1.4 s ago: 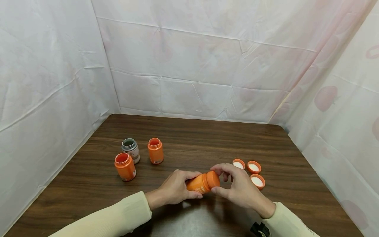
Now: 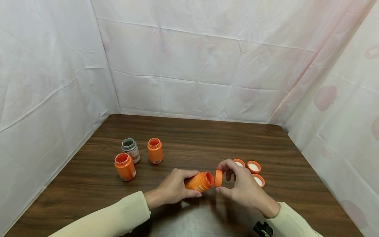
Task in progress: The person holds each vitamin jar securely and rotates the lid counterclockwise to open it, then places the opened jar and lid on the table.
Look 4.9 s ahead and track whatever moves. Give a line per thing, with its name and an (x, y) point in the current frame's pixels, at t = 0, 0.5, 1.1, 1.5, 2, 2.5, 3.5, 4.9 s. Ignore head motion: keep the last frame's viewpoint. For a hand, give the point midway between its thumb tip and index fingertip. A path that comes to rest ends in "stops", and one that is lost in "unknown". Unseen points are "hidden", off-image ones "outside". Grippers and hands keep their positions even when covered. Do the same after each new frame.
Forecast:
orange vitamin jar: (199, 182) (198, 181) (196, 178) (192, 173) (187, 170) (182, 168) (174, 165) (161, 165)
orange lid with white liner: (219, 178) (219, 178) (224, 175) (227, 174) (230, 173) (234, 173) (239, 175) (240, 180)
left hand: (202, 188) (201, 187) (199, 183) (194, 177) (189, 172) (184, 170) (175, 167) (161, 166)
right hand: (217, 182) (218, 181) (224, 179) (227, 178) (230, 176) (234, 177) (239, 178) (242, 185)

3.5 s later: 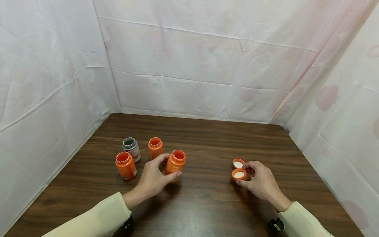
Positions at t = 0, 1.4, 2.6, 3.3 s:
orange vitamin jar: (175, 165) (162, 164) (156, 167) (156, 167)
left hand: (176, 167) (162, 165) (155, 167) (157, 157)

